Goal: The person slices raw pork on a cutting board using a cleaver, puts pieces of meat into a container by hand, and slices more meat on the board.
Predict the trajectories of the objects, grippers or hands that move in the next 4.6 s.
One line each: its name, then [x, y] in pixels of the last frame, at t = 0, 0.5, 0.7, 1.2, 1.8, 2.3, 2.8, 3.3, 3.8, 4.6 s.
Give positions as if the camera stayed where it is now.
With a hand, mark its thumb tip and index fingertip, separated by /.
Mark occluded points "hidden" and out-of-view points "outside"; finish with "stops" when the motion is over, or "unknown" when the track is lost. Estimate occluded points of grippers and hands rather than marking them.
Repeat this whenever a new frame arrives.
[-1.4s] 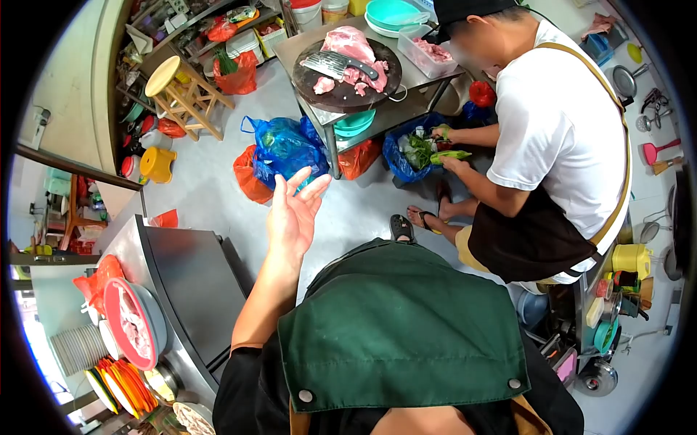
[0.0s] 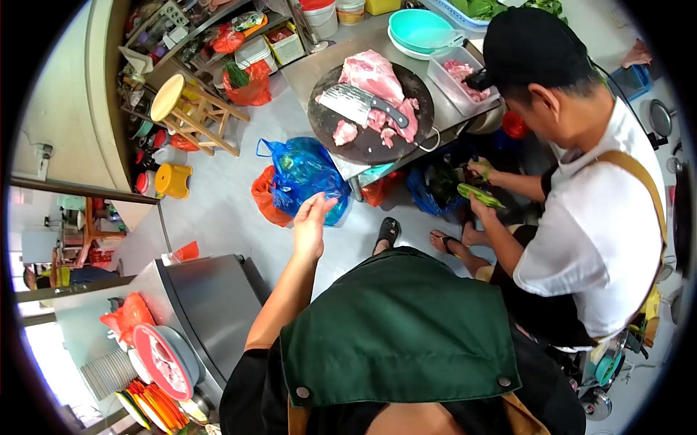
steel cleaver with dark handle: [357, 105] [357, 105] [357, 105] [355, 103] [360, 138] [369, 134] [344, 127] [358, 136] [347, 134] [351, 135]
left hand: [318, 198]/[322, 194] [348, 139]/[343, 125] [349, 138]/[351, 128] [347, 136]/[341, 127] [337, 137]/[342, 132] stops
right hand: [479, 281]/[479, 275] [455, 218]/[451, 213] [420, 169]/[417, 159] [387, 114]/[386, 102] [378, 156]/[380, 143] [378, 145]/[383, 141] [359, 141]/[361, 138] [372, 150]/[375, 146] [367, 152]/[366, 148] [367, 151]/[370, 147]

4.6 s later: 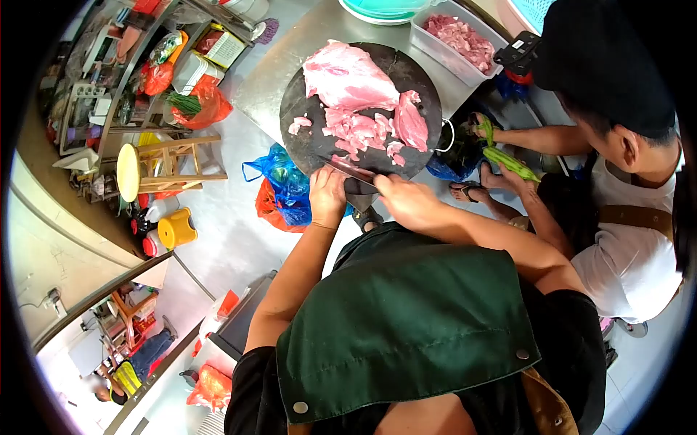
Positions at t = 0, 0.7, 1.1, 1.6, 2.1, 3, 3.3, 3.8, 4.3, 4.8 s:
steel cleaver with dark handle: [353, 172] [372, 157] [346, 168] [330, 160] [335, 160] [360, 177] [350, 163] [332, 164] [348, 123] [319, 159]
right hand: [382, 197]/[384, 189] [396, 179]/[399, 164] [374, 194]/[377, 183] [361, 178]/[360, 171] [361, 183]/[363, 174] [386, 193]/[383, 185] [371, 182]/[374, 171] [357, 186]/[360, 175] [369, 144]/[376, 130] [346, 178]/[348, 167]

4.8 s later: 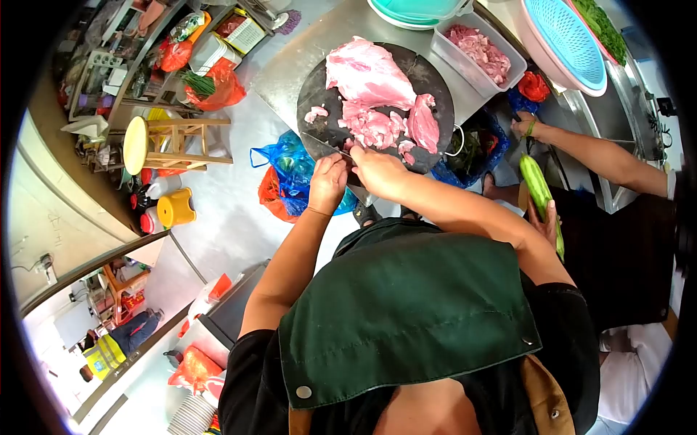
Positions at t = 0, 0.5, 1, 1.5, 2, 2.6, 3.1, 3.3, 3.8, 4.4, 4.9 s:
steel cleaver with dark handle: [332, 149] [360, 164] [332, 139] [370, 165] [373, 168] [381, 169] [371, 165] [336, 128] [374, 161] [351, 144] [367, 145]
right hand: [357, 169]/[360, 159] [385, 189]/[388, 178] [355, 163]/[358, 150] [397, 192]/[401, 179] [399, 193]/[402, 179] [405, 195]/[409, 180] [393, 191]/[395, 177] [356, 151]/[361, 142] [397, 185]/[401, 170] [371, 174]/[377, 161] [391, 169]/[396, 156]

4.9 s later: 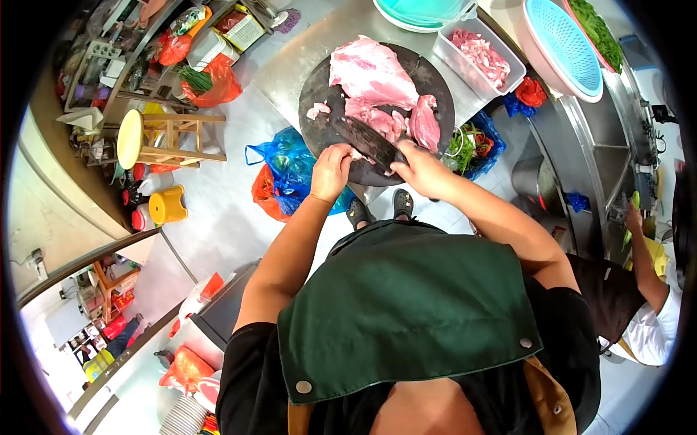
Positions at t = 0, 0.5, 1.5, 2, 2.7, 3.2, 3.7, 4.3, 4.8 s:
steel cleaver with dark handle: [370, 142] [366, 147] [354, 149] [378, 125] [430, 135] [446, 150] [431, 167] [393, 149] [366, 159]
small piece of raw pork: [354, 154] [355, 156] [353, 164] [343, 152] [356, 119] hidden hidden hidden hidden
pile of raw pork slices: [377, 121] [377, 121] [377, 121] [377, 121] [377, 121] [392, 128] [389, 146] [369, 128] [348, 122]
medium oblong chunk of raw pork: [424, 123] [424, 123] [424, 123] [424, 123] [427, 112] [429, 106] [425, 115] stops
left hand: [350, 158]/[351, 153] [351, 155]/[352, 152] [350, 166]/[352, 162] [345, 152]/[342, 150] [357, 122]/[358, 119] [386, 158]/[380, 115] [381, 178]/[382, 135] [383, 157]/[370, 109] [363, 134]/[354, 113]
right hand: [394, 167]/[398, 154] [387, 172]/[392, 160] [376, 177]/[377, 158] [404, 155]/[407, 139] [443, 163]/[445, 166] [450, 174]/[454, 178] [429, 191]/[429, 190] [390, 172]/[392, 171] [361, 172]/[362, 171]

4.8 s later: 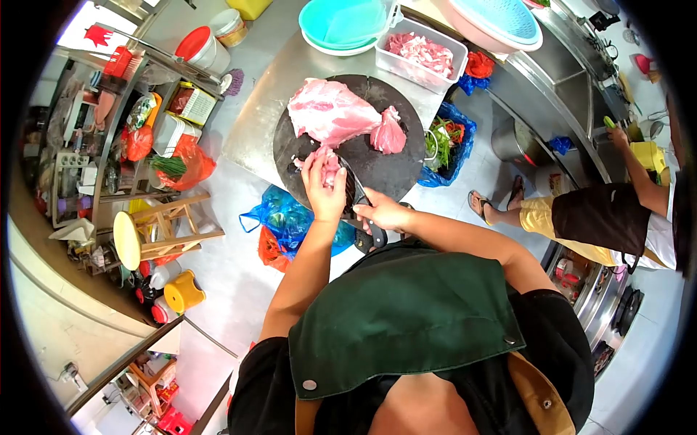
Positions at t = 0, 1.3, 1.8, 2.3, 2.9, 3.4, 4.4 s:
steel cleaver with dark handle: [355, 194] [498, 63] [463, 75] [387, 141] [342, 176] [356, 168] [329, 172]
pile of raw pork slices: [326, 165] [417, 52] stops
medium oblong chunk of raw pork: [388, 132] [388, 132] [393, 129] [352, 182] [360, 196] [364, 191] [366, 190]
left hand: [344, 172]/[327, 156] [409, 42]/[408, 34] [397, 136]/[384, 123] [355, 184]/[340, 186] [352, 189]/[342, 176] [362, 182]/[356, 176] [365, 185]/[361, 174]
right hand: [354, 208]/[355, 206] [511, 81]/[510, 83] [486, 103]/[480, 97] [420, 157]/[412, 143] [371, 186]/[368, 170] [383, 172]/[380, 161] [352, 172]/[361, 168]

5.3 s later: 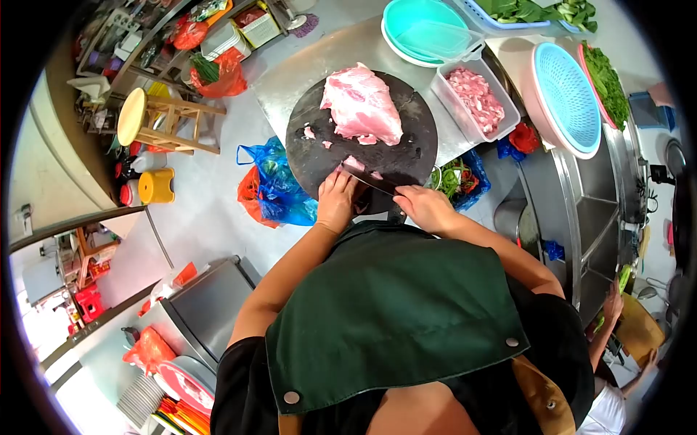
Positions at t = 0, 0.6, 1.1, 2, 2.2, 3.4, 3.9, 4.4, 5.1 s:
steel cleaver with dark handle: [371, 183] [388, 155] [356, 162] [365, 181] [329, 162] [349, 169] [327, 164] [314, 164] [357, 174]
right hand: [396, 199]/[400, 195] [407, 174]/[410, 178] [378, 175]/[384, 174] [392, 192]/[397, 188] [353, 176]/[362, 174] [373, 184]/[379, 180] [350, 176]/[360, 177] [338, 176]/[348, 175] [377, 186]/[384, 184]

